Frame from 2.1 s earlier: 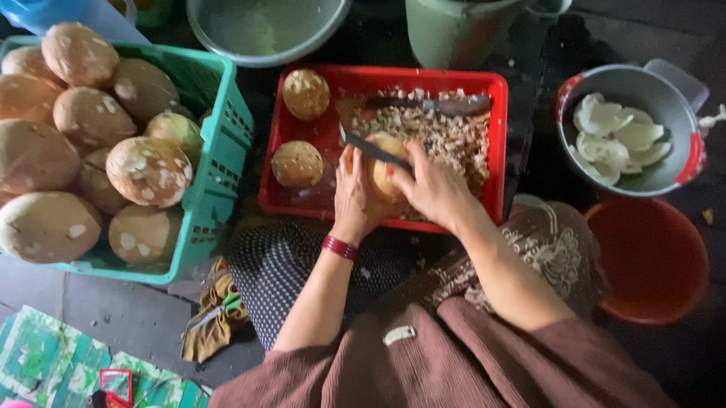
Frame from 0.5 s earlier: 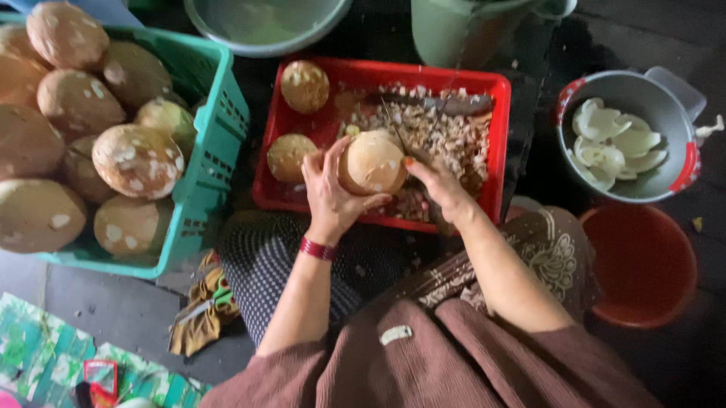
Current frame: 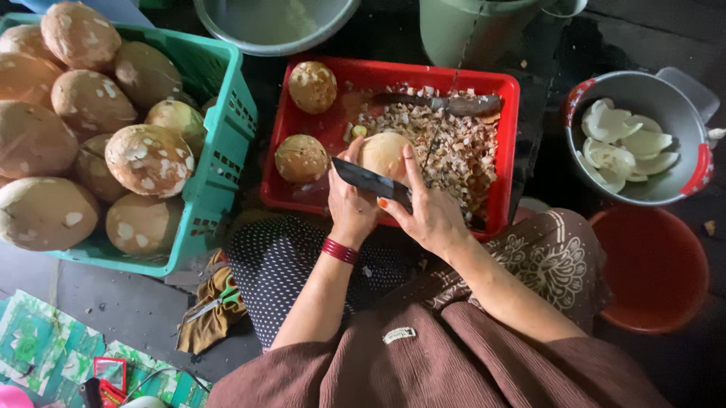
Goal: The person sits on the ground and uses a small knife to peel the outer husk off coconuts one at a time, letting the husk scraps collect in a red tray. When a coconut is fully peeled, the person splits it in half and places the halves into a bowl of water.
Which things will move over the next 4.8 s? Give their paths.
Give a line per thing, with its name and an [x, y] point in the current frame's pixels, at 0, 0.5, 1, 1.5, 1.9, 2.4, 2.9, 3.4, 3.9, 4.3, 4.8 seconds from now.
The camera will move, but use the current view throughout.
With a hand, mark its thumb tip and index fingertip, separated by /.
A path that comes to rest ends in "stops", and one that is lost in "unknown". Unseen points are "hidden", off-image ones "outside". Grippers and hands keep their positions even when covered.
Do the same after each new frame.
tan coconut: [385, 163] [388, 169] [383, 170] [380, 168] [377, 162] [386, 166] [381, 165] [388, 169] [403, 170] [393, 168] [388, 174]
broad black-bladed knife: [383, 187] [403, 145] [436, 160] [440, 130] [383, 182] [424, 153] [451, 134] [443, 124] stops
small metal peeling knife: hidden hidden hidden [434, 192] [434, 192] [434, 192] [434, 192] [437, 187] [420, 138] [416, 131] [399, 132]
left hand: [387, 180]/[359, 140] [407, 201]/[367, 146] [400, 209]/[365, 143] [397, 203]/[358, 140] [391, 192]/[356, 143] [408, 196]/[354, 143] [406, 197]/[359, 132] [413, 196]/[382, 148] [427, 196]/[374, 142] [419, 195]/[376, 141] [416, 187]/[387, 137]
right hand: [382, 205]/[414, 145] [400, 157]/[413, 131] [429, 151]/[416, 164] [429, 141]/[440, 124] [383, 197]/[403, 139] [409, 138]/[410, 143] [435, 207]/[441, 169] [438, 195]/[434, 169] [415, 133]/[407, 136] [408, 145]/[398, 143] [404, 150]/[404, 138]

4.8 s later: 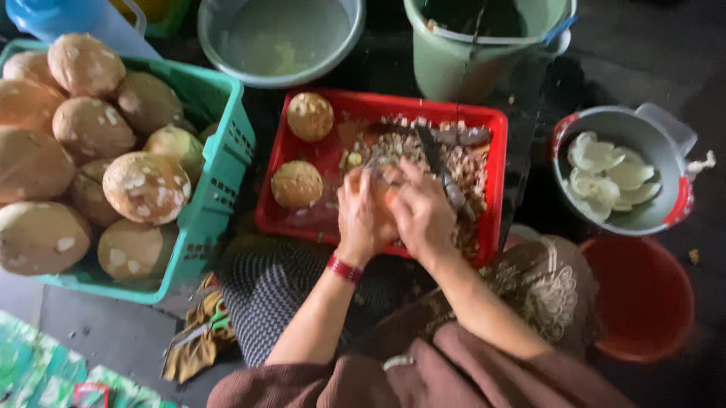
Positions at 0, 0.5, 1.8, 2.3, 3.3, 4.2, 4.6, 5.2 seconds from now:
small metal peeling knife: [391, 176] [413, 161] [366, 183] [407, 170] [411, 159] [401, 164] [358, 190] [393, 162]
left hand: [409, 216]/[381, 167] [409, 226]/[385, 175] [397, 204]/[376, 169] [401, 229]/[389, 174] [391, 217]/[377, 166] [389, 240]/[381, 181] [384, 203]/[370, 162] [389, 234]/[376, 179]
right hand: [397, 180]/[397, 168] [398, 177]/[397, 178] [389, 189]/[390, 178] [403, 167]/[402, 154] [413, 162]/[405, 152] [398, 170]/[388, 165] [383, 193]/[383, 185] [394, 178]/[395, 176]

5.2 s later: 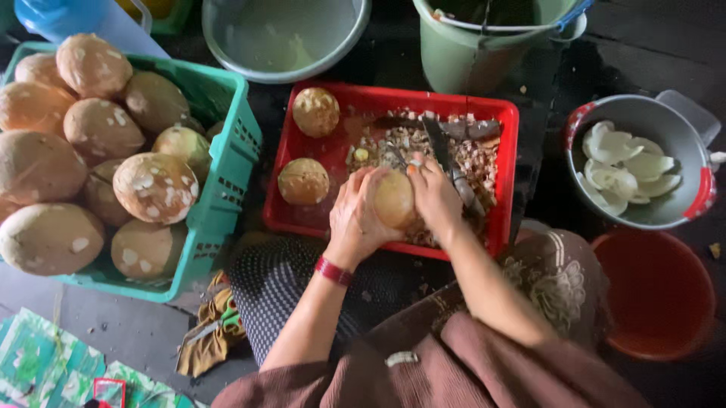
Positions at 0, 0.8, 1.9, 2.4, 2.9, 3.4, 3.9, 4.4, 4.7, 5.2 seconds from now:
small metal peeling knife: [400, 159] [364, 193] [411, 159] [377, 186] [412, 162] [410, 157] [404, 150] [407, 155] [409, 158] [395, 161]
left hand: [398, 229]/[384, 174] [402, 211]/[396, 181] [414, 225]/[382, 160] [403, 220]/[382, 169] [403, 238]/[365, 174] [406, 238]/[369, 166] [409, 227]/[389, 170] [410, 225]/[387, 161] [410, 233]/[392, 169] [410, 219]/[379, 167]
right hand: [403, 173]/[403, 171] [389, 195]/[384, 176] [415, 170]/[402, 169] [395, 194]/[396, 180] [419, 162]/[405, 162] [420, 171]/[401, 168] [405, 177]/[394, 177] [392, 178]/[391, 175] [412, 161]/[401, 161] [395, 172]/[390, 167]

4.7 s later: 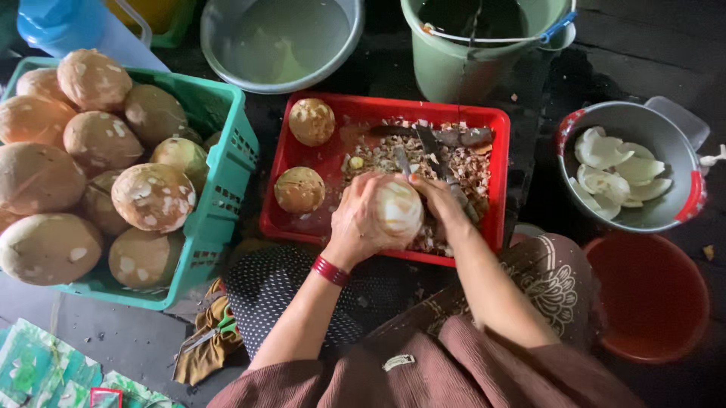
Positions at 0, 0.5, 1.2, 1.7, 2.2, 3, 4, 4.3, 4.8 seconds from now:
tan coconut: [394, 210] [384, 199] [388, 205] [387, 194] [388, 204] [385, 199] [393, 204] stops
small metal peeling knife: [404, 164] [389, 168] [414, 158] [376, 192] [391, 166] hidden [402, 158] [394, 157] [407, 162]
left hand: [405, 238]/[386, 176] [405, 225]/[374, 174] [402, 241]/[382, 180] [400, 205]/[381, 160] [405, 227]/[378, 172] [405, 219]/[381, 169] [408, 225]/[385, 174] [406, 229]/[380, 174] [398, 233]/[395, 172]
right hand: [406, 167]/[395, 168] [390, 179]/[384, 174] [416, 172]/[404, 171] [390, 190]/[393, 175] [399, 182]/[404, 176] [395, 175]/[394, 162] [403, 180]/[402, 168] [396, 179]/[391, 175] [413, 167]/[403, 168]

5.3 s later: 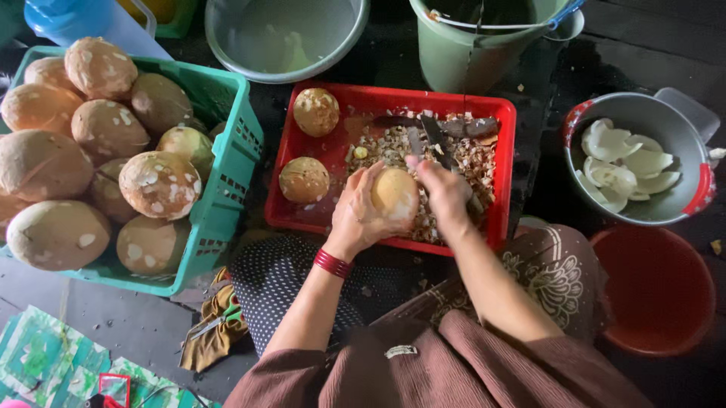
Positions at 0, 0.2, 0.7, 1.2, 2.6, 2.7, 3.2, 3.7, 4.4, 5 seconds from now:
small metal peeling knife: [415, 146] [412, 148] [404, 152] [399, 149] [380, 182] [378, 185] [395, 165] [374, 188] [361, 188] [396, 154]
left hand: [405, 226]/[377, 164] [409, 226]/[388, 170] [411, 214]/[387, 168] [412, 220]/[395, 170] [405, 220]/[384, 172] [398, 191]/[386, 161] [399, 228]/[396, 176] [396, 210]/[378, 164] [402, 206]/[383, 155] [400, 225]/[391, 167]
right hand: [414, 170]/[403, 167] [402, 175]/[395, 168] [410, 165]/[401, 162] [405, 167]/[399, 172] [401, 181]/[401, 183] [403, 178]/[403, 177] [399, 175]/[397, 181] [394, 190]/[397, 185] [391, 197]/[391, 184] [399, 169]/[390, 172]

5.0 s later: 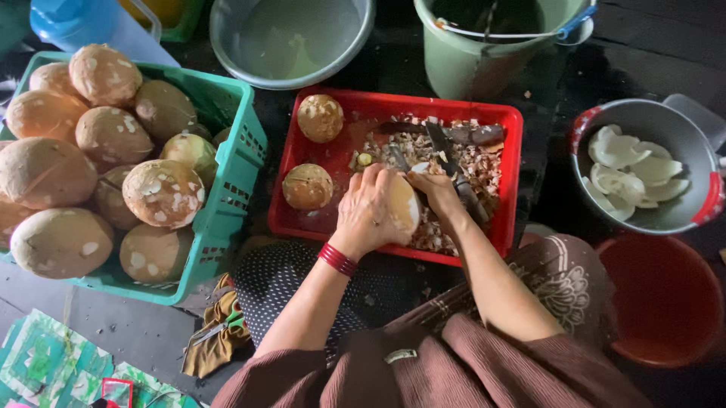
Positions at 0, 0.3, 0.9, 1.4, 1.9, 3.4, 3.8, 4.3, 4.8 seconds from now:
small metal peeling knife: [400, 161] hidden hidden hidden [411, 156] [424, 156] [419, 155] [406, 168] [393, 181]
left hand: [404, 233]/[395, 174] [404, 231]/[371, 155] [404, 238]/[388, 175] [404, 249]/[393, 180] [405, 235]/[408, 171] [420, 243]/[414, 171] [414, 238]/[397, 176] [416, 238]/[397, 174] [393, 200]/[390, 168]
right hand: [403, 176]/[394, 179] [407, 184]/[400, 184] [399, 190]/[397, 177] [403, 182]/[397, 179] [418, 157]/[406, 148] [433, 169]/[423, 170] [416, 177]/[403, 180] [420, 189]/[413, 187] [411, 185]/[413, 178]

